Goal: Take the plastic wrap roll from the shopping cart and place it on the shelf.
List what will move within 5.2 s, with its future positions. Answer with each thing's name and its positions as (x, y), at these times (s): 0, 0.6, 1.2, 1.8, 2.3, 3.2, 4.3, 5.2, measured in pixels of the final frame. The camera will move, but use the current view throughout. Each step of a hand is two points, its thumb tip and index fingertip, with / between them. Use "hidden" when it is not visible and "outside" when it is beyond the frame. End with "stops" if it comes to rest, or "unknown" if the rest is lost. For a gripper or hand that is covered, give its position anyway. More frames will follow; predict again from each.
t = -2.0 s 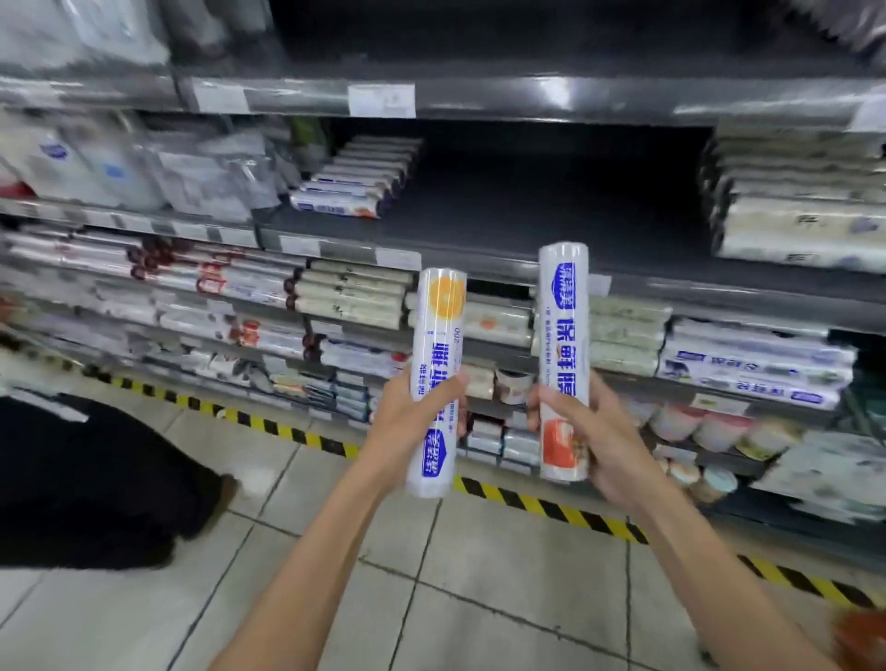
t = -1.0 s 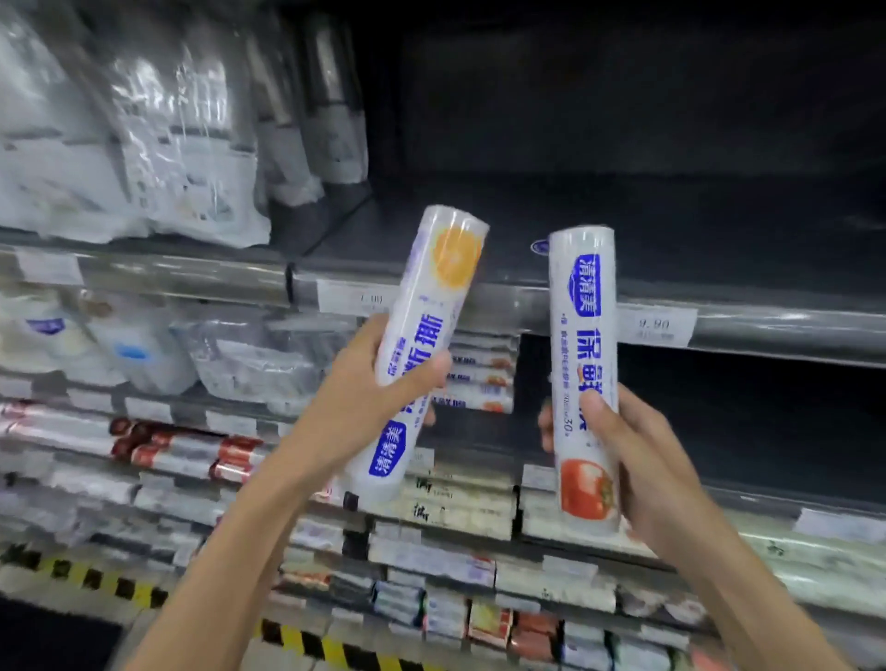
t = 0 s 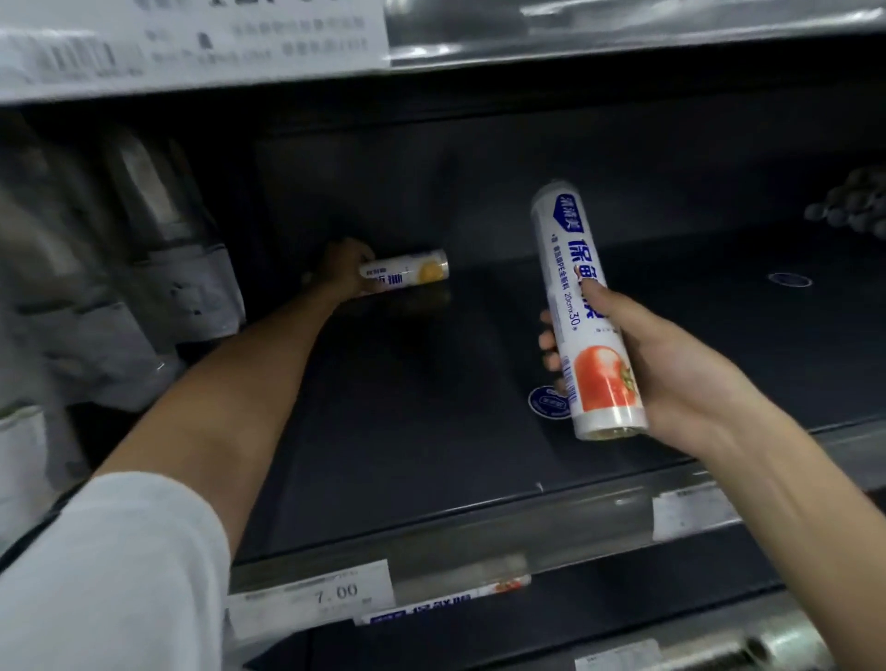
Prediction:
plastic wrap roll with tomato picture: (587, 311) (586, 327) (605, 341) outside outside outside outside outside
left hand: (382, 291)/(370, 269) (387, 278)/(375, 255) (372, 276)/(362, 244) (422, 529)/(359, 498) outside outside outside outside
right hand: (577, 284)/(535, 318) (589, 297)/(541, 326) (602, 307)/(551, 333) (729, 534)/(617, 537) outside (506, 665)/(498, 583) (534, 630)/(528, 582) outside

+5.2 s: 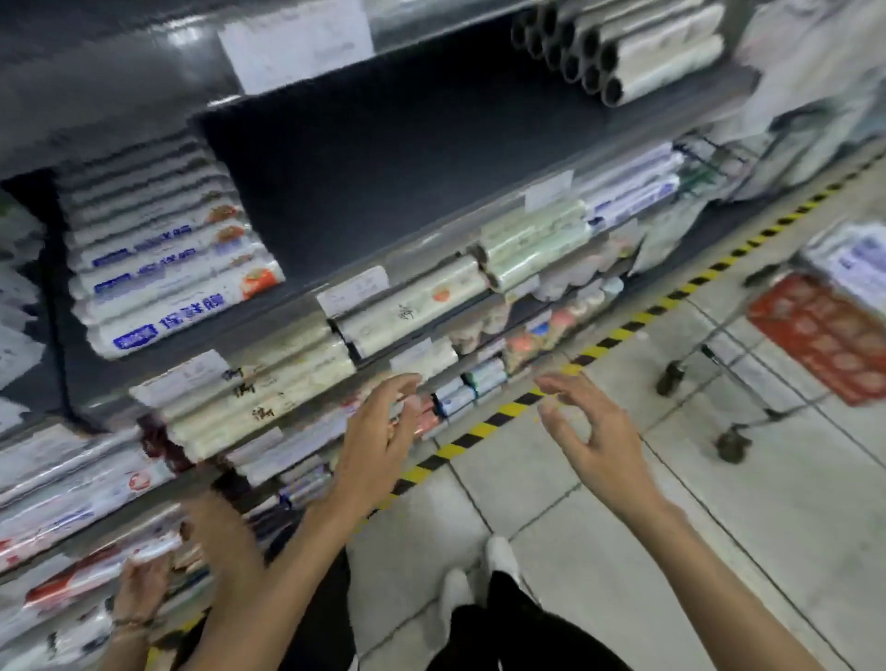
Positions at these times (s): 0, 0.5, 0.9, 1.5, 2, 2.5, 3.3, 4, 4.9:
plastic wrap roll with orange picture: hidden (853, 279) (853, 279) (853, 279) (853, 279) (877, 254) outside (570, 277) outside
plastic wrap roll with orange picture: hidden (876, 260) (876, 260) (876, 260) (876, 260) outside outside (655, 148) outside
left hand: (418, 392)/(426, 375) (650, 396)/(639, 393) (824, 325)/(803, 333) outside outside outside/(870, 238) outside (617, 231)/(598, 256) outside
right hand: (540, 402)/(530, 384) (841, 510)/(817, 489) outside outside outside outside outside (711, 156)/(662, 153) outside

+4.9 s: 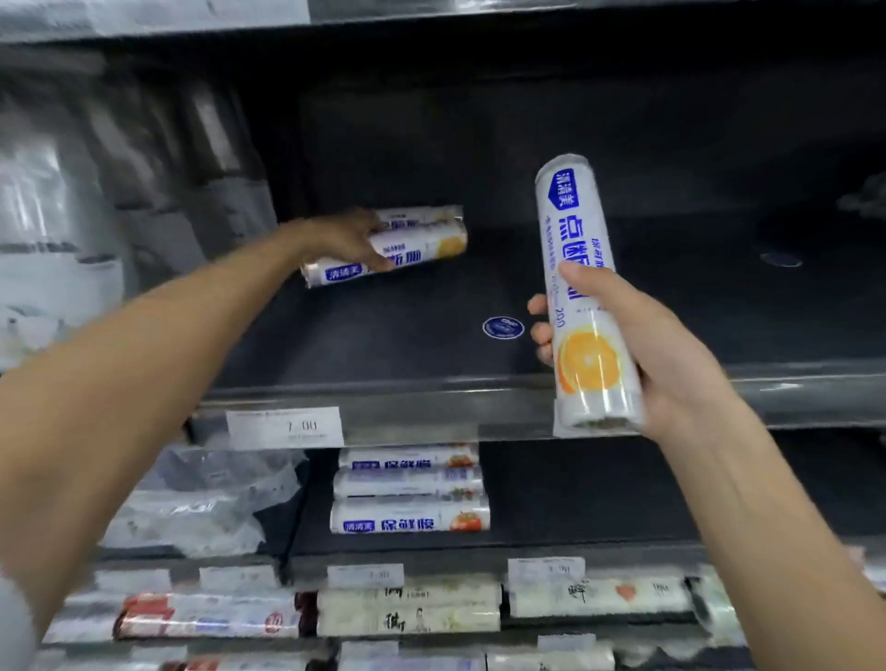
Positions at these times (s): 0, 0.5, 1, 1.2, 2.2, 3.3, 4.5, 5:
plastic wrap roll with orange picture: (385, 255) (396, 233) stops
plastic wrap roll with orange picture: (588, 295) (551, 269) (551, 274) (544, 267) (396, 266) (390, 241) (411, 251) (411, 251)
left hand: (393, 260)/(384, 230) (397, 244)/(398, 216) (393, 233)/(387, 213) (397, 219)/(378, 175) (276, 359)/(277, 369) (278, 360)/(282, 371) (629, 464)/(640, 469) outside
right hand: (551, 266)/(538, 283) (532, 247)/(523, 255) (530, 256)/(523, 268) (532, 254)/(514, 262) (437, 277)/(434, 244) (455, 256)/(454, 224) outside unknown

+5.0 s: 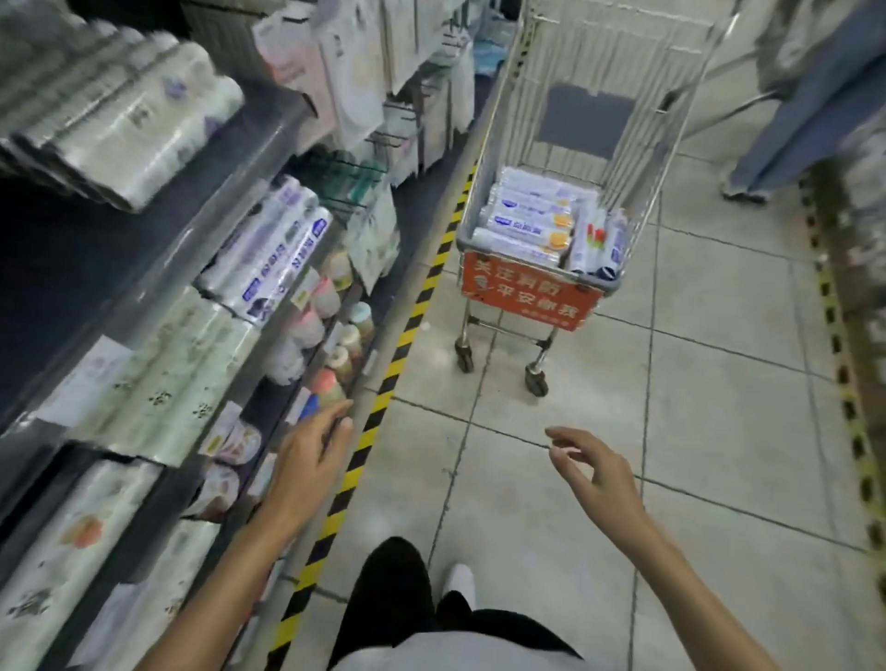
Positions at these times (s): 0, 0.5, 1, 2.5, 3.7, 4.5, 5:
plastic wrap roll with orange picture: (527, 231) (527, 231) (527, 231) (451, 127) hidden hidden hidden
plastic wrap roll with orange picture: (532, 213) (532, 213) (532, 213) (502, 81) hidden hidden hidden
left hand: (351, 421)/(353, 402) (466, 244)/(464, 257) (531, 198)/(530, 202) (454, 110)/(459, 121) unknown
right hand: (547, 450)/(539, 435) (596, 303)/(590, 299) (580, 197)/(577, 196) (506, 83)/(493, 100) unknown

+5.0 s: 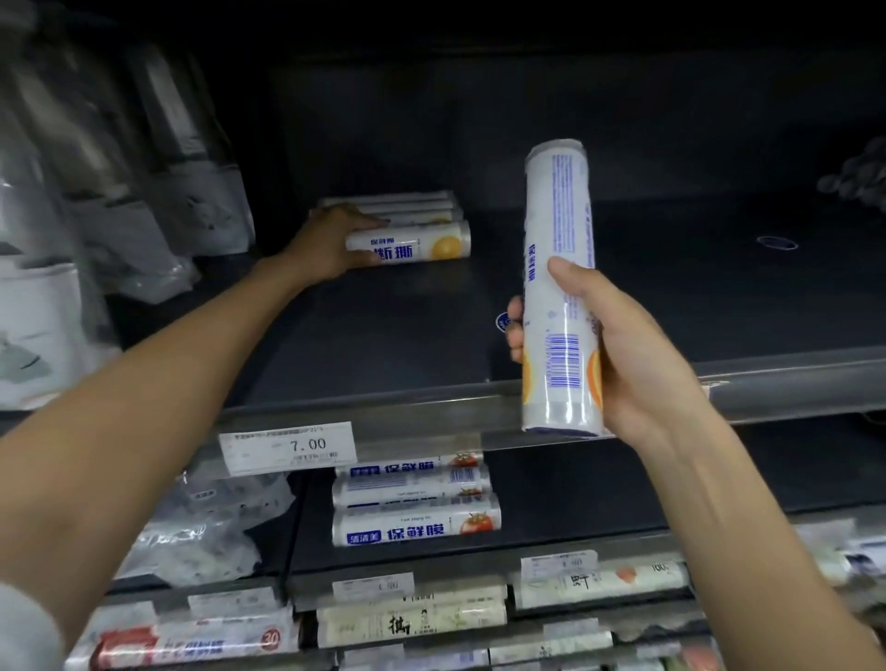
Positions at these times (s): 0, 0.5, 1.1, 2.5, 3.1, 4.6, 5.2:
plastic wrap roll with orange picture: (561, 288) (561, 286) (491, 244) (383, 265) (383, 261) hidden hidden
left hand: (383, 262)/(386, 222) (374, 252)/(379, 214) (299, 331)/(299, 310) (269, 372)/(270, 374) (268, 372)/(270, 376) outside outside
right hand: (546, 264)/(515, 277) (557, 265)/(520, 273) (463, 264)/(467, 249) (451, 276)/(461, 244) (447, 276)/(462, 234) unknown

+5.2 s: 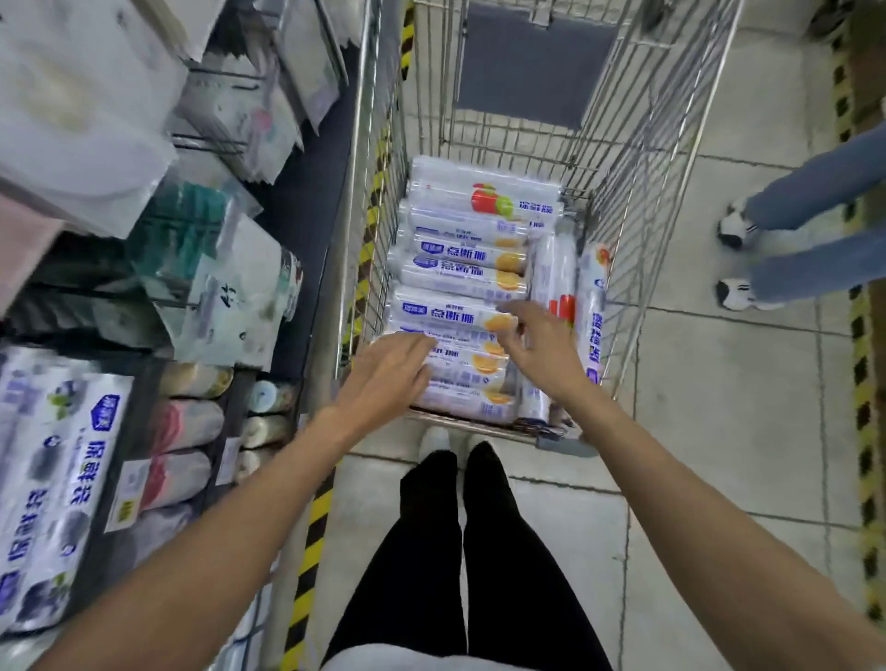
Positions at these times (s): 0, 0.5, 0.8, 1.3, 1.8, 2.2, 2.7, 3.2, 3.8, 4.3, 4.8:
plastic wrap roll with orange picture: (446, 354) (446, 354) (418, 349) (163, 485) hidden hidden hidden hidden hidden hidden hidden
plastic wrap roll with orange picture: (454, 315) (454, 315) (449, 276) (280, 400) hidden hidden hidden hidden hidden hidden hidden
left hand: (422, 366)/(425, 347) (441, 367)/(439, 331) (433, 359)/(411, 325) (171, 473)/(171, 449) unknown
right hand: (496, 327)/(498, 311) (469, 319)/(474, 293) (468, 293)/(475, 274) (321, 504)/(290, 416) unknown

